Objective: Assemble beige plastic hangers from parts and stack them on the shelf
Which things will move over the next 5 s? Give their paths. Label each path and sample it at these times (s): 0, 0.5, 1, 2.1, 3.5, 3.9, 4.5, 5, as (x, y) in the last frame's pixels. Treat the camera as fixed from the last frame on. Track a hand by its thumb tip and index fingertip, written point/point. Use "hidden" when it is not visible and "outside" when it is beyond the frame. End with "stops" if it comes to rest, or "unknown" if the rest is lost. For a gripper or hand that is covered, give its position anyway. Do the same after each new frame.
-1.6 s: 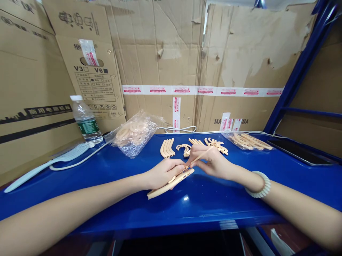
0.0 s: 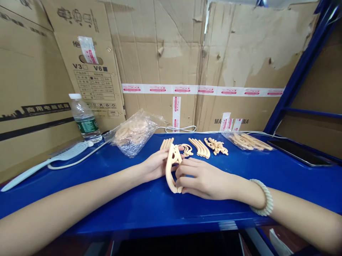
beige hanger arm: (168, 169) (172, 164) (173, 155) (171, 159) (170, 172) (171, 165) (169, 170) (167, 169)
beige hanger arm: (179, 158) (183, 150) (192, 158) (178, 161) (178, 168) (175, 166) (176, 161) (178, 163)
beige hanger hook: (177, 170) (179, 159) (181, 149) (182, 151) (180, 167) (185, 172) (185, 167) (187, 177)
beige hanger extension piece: hidden hidden (206, 140) (208, 132) hidden hidden hidden hidden
left hand: (176, 153)/(183, 149) (177, 152)/(184, 153) (174, 148)/(179, 151) (173, 149)/(175, 154) (184, 152)/(183, 161) (180, 148)/(180, 151) (180, 151)/(180, 161) (178, 151)/(179, 159)
right hand: (181, 193)/(179, 191) (182, 172)/(179, 171) (193, 159)/(190, 159) (209, 145)/(208, 148) (194, 163)/(182, 162) (190, 170)/(184, 173) (189, 161)/(180, 155) (191, 153)/(185, 146)

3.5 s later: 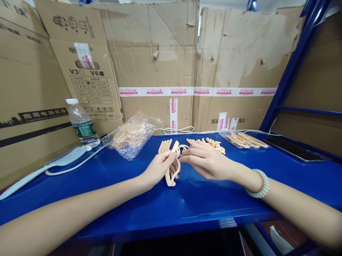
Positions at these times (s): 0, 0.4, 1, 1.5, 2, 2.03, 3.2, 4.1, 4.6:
beige hanger arm: (168, 173) (169, 166) (167, 171) (165, 170) (175, 156) (175, 157) hidden (158, 173) (157, 175)
beige hanger arm: (175, 169) (174, 167) (174, 162) (176, 164) (199, 171) (199, 171) (189, 160) (207, 146) (207, 147)
beige hanger hook: (178, 168) (182, 172) (182, 168) (185, 178) (175, 180) (175, 179) (172, 182) (170, 170) (171, 172)
left hand: (181, 153)/(180, 162) (177, 149)/(177, 153) (178, 152)/(178, 162) (176, 152)/(176, 160) (176, 159)/(179, 154) (176, 160)/(179, 155) (176, 161)/(173, 166) (174, 148)/(173, 154) (174, 149)/(173, 155)
right hand: (191, 163)/(179, 163) (187, 170)/(182, 173) (186, 162)/(178, 156) (188, 154)/(182, 147) (184, 156)/(183, 163) (184, 157)/(183, 164) (185, 163)/(192, 171) (210, 138)/(202, 141) (219, 144)/(207, 146)

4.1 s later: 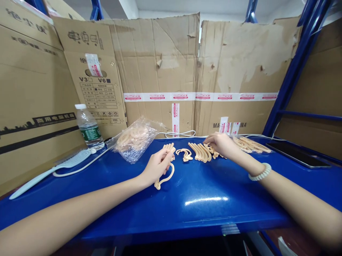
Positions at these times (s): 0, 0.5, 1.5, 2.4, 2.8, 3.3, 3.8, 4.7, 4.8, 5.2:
beige hanger arm: (160, 176) (155, 181) (170, 172) (170, 169) (165, 169) (163, 164) (158, 153) stops
beige hanger hook: (171, 174) (172, 176) (175, 161) (186, 168) (189, 168) (192, 169) (193, 156) (197, 145) (195, 143) (185, 151)
clear bag of hanger parts: (135, 139) (135, 139) (135, 139) (135, 139) (135, 139) (135, 139) (135, 139) (128, 145) (126, 146) (124, 148)
left hand: (175, 152)/(174, 158) (175, 153)/(174, 159) (172, 150)/(169, 153) (184, 170)/(180, 172) (182, 173)/(175, 175) (183, 175)/(177, 175) (178, 170)/(176, 172) (155, 161)/(168, 158) (152, 160)/(164, 157) (155, 157)/(162, 154)
right hand: (211, 142)/(203, 145) (220, 148)/(208, 150) (180, 182)/(173, 175) (184, 173)/(184, 171) (181, 178)/(185, 172) (182, 180)/(186, 175) (186, 160)/(190, 161) (191, 151)/(192, 151) (191, 152)/(190, 151) (187, 156)/(182, 156)

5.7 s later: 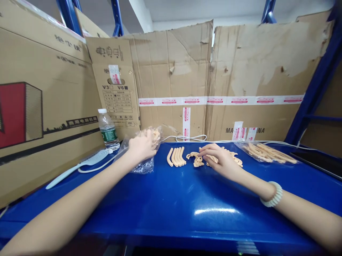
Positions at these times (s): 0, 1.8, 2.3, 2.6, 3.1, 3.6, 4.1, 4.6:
clear bag of hanger parts: (142, 148) (148, 139) stops
right hand: (204, 155)/(198, 157) (213, 146)/(207, 148) (212, 149)/(205, 151) (215, 144)/(209, 145) (208, 168)/(204, 152) (210, 162)/(205, 151) (210, 154)/(206, 144) (189, 160)/(187, 149)

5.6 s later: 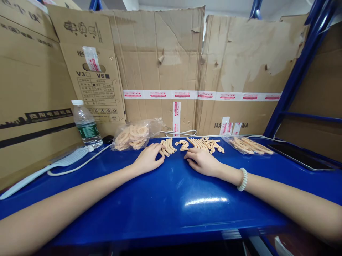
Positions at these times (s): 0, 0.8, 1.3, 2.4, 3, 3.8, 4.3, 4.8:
beige hanger arm: (161, 146) (159, 148) (157, 147) (170, 155) (170, 158) (168, 160) (172, 162) (172, 161)
beige hanger hook: (183, 143) (182, 143) (180, 133) (192, 144) (192, 146) (191, 148) (191, 151) (191, 152)
left hand: (164, 156)/(166, 150) (159, 154)/(163, 154) (161, 152)/(163, 154) (180, 160)/(175, 158) (180, 163)/(177, 163) (181, 164)/(178, 164) (181, 166)/(180, 168) (182, 167)/(180, 168)
right hand: (189, 160)/(184, 161) (187, 146)/(180, 148) (188, 139)/(182, 138) (187, 158)/(189, 152) (186, 158)/(187, 161) (186, 161)/(186, 162) (184, 165)/(187, 166) (181, 168)/(187, 166)

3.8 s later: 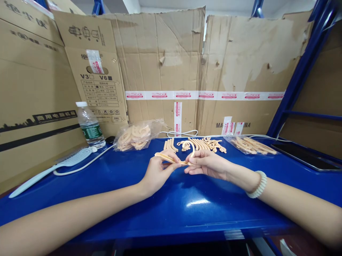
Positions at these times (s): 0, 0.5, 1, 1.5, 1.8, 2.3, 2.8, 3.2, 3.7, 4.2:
beige hanger arm: (169, 159) (173, 161) (173, 161) (174, 159) (172, 157) (170, 155) (168, 154) (166, 152) (168, 155) (162, 152)
beige hanger hook: (192, 148) (192, 151) (192, 152) (192, 153) (192, 153) (192, 151) (194, 151) (195, 148) (189, 150) (180, 145)
left hand: (182, 163)/(179, 164) (182, 166)/(181, 168) (183, 167)/(181, 168) (183, 166)/(179, 165) (183, 165)/(179, 163) (182, 162)/(176, 159) (181, 160)/(175, 157) (178, 156)/(173, 154) (188, 168)/(180, 161) (183, 161)/(178, 159)
right hand: (188, 161)/(187, 162) (185, 165)/(188, 166) (182, 167)/(189, 166) (182, 167)/(187, 165) (182, 166)/(186, 165) (182, 165)/(182, 164) (183, 165)/(181, 163) (185, 158)/(179, 157) (183, 158)/(184, 161) (197, 150)/(193, 151)

